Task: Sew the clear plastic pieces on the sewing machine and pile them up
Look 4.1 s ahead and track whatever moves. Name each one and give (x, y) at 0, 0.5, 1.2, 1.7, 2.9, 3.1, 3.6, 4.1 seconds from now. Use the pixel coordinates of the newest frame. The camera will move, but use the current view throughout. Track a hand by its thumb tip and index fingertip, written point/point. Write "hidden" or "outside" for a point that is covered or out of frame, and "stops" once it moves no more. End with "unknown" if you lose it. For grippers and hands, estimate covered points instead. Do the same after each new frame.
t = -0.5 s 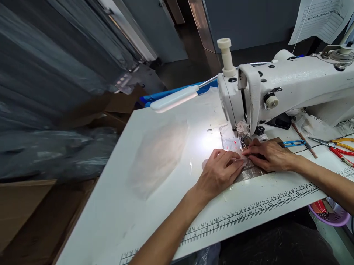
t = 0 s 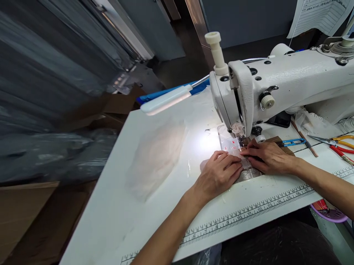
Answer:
translucent pinkish plastic piece: (234, 158) (235, 157) (234, 158) (234, 155) (231, 146) (231, 146) (231, 147) (228, 143)
left hand: (241, 165)/(242, 168) (240, 165)/(244, 166) (241, 166)/(243, 168) (234, 157)/(236, 156) (237, 154)/(240, 146) (237, 153)/(240, 146) (238, 154)/(241, 147) (237, 156)/(238, 155)
right hand: (248, 159)/(239, 153) (250, 159)/(240, 156) (254, 162)/(242, 161) (253, 166)/(243, 166) (250, 161)/(243, 159) stops

